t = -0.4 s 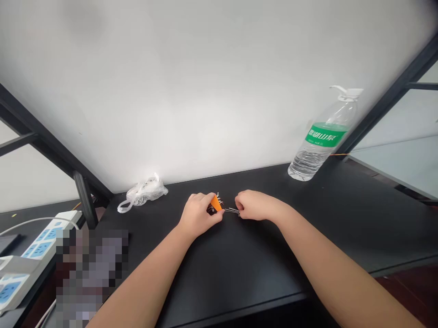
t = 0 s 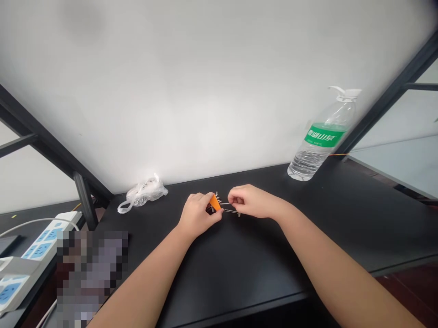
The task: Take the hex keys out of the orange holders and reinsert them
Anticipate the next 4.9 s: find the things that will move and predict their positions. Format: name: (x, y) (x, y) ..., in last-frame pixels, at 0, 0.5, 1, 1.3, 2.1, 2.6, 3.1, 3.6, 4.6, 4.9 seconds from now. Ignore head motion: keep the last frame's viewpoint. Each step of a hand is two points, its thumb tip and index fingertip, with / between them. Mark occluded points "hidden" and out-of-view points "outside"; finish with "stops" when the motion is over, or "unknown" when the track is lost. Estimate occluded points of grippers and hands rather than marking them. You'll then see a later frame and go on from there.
small silver hex key: (227, 203) (225, 204) (223, 201) (219, 198) hidden hidden hidden hidden hidden hidden
small silver hex key: hidden hidden hidden hidden (230, 210) (232, 211) (233, 207) (223, 203) stops
right hand: (239, 207)/(236, 208) (234, 203)/(232, 209) (228, 202)/(221, 205) (223, 199)/(221, 204) (240, 211)/(239, 211) (245, 217)/(242, 216) (244, 212)/(242, 210) (235, 206)/(234, 209) (234, 205)/(236, 211) (230, 202)/(226, 205)

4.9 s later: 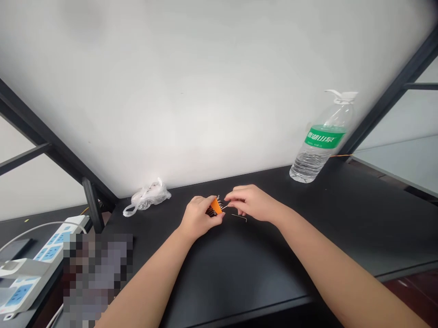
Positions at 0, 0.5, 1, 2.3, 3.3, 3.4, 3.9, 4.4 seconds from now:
orange hex key holder: (216, 207) (211, 193) (212, 202) (217, 209) (219, 214) stops
right hand: (231, 204)/(227, 208) (224, 204)/(220, 208) (226, 204)/(225, 210) (225, 209)/(233, 215) (243, 222)/(242, 222) (242, 220)/(241, 220) (241, 215)/(243, 220) (243, 217)/(245, 220)

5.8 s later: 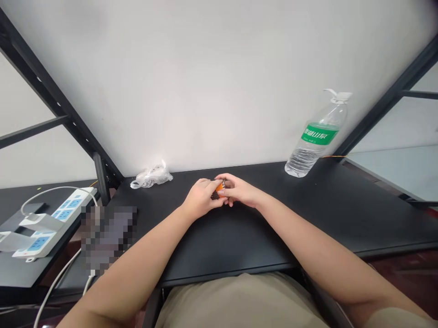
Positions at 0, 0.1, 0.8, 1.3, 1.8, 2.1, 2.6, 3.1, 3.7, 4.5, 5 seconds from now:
orange hex key holder: (220, 187) (219, 186) (234, 180) stops
bunch of long silver hex keys: hidden hidden hidden hidden hidden hidden (220, 188) (219, 185) (223, 196) stops
left hand: (224, 198)/(224, 183) (223, 197)/(222, 179) (213, 200)/(208, 190) (216, 197)/(214, 185) (216, 196)/(212, 185) (214, 196)/(211, 184) (216, 195)/(215, 183) (208, 193)/(207, 181) (210, 193)/(206, 183) (213, 195)/(211, 183) (220, 199)/(219, 192)
right hand: (218, 193)/(217, 182) (219, 189)/(218, 183) (233, 185)/(230, 182) (217, 196)/(216, 187) (219, 193)/(220, 186) (216, 193)/(218, 189) (219, 193)/(222, 196) (224, 186)/(230, 192) (226, 189)/(237, 197) (233, 202)/(233, 200) (217, 191)/(220, 195)

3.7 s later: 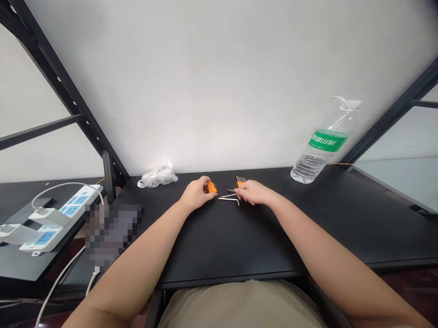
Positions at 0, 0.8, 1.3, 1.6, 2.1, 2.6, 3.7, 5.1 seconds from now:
orange hex key holder: (211, 188) (216, 189) (224, 193) (226, 196) (218, 192) (216, 188) stops
bunch of thin silver hex keys: hidden hidden hidden hidden (228, 185) (234, 195) hidden hidden
left hand: (216, 195)/(212, 185) (220, 197)/(218, 185) (227, 201)/(226, 194) (229, 203)/(232, 190) (222, 198)/(220, 191) (221, 194)/(217, 190) (221, 194)/(218, 189) (216, 193)/(217, 181)
right hand: (233, 191)/(243, 200) (239, 205)/(239, 203) (225, 192)/(227, 197) (226, 190)/(232, 198) (232, 182)/(237, 190) (239, 195)/(251, 199) (239, 204)/(240, 200) (236, 199)/(236, 203)

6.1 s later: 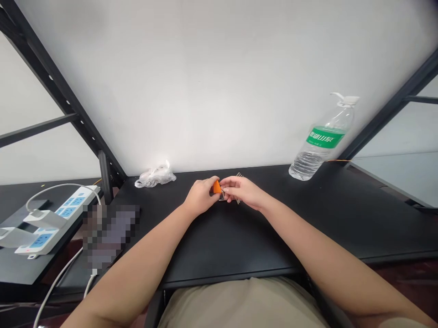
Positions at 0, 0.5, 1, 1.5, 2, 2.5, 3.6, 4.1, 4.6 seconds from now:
long silver hex key: hidden (226, 201) (223, 187) (222, 187) (223, 190) (221, 187) hidden hidden hidden
silver hex key: hidden hidden hidden hidden hidden hidden (226, 198) (225, 191) (224, 185)
right hand: (225, 189)/(222, 187) (238, 201)/(237, 204) (235, 189)/(232, 192) (233, 186)/(229, 189) (224, 189)/(222, 189) (224, 188)/(228, 191) (238, 201)/(237, 202) (237, 194)/(234, 194) (232, 186)/(230, 188)

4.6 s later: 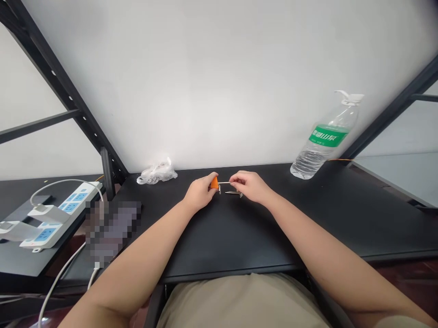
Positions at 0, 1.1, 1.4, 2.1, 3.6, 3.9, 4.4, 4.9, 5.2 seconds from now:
thin silver hex key: hidden hidden hidden hidden (230, 191) (230, 190) (230, 188) (225, 185) (224, 183)
right hand: (233, 184)/(231, 186) (227, 185)/(228, 188) (239, 195)/(239, 197) (239, 190)/(239, 191) (238, 197)/(239, 198) (238, 195)/(238, 197) (239, 193)/(238, 194) (234, 187)/(224, 187) (233, 185)/(224, 185)

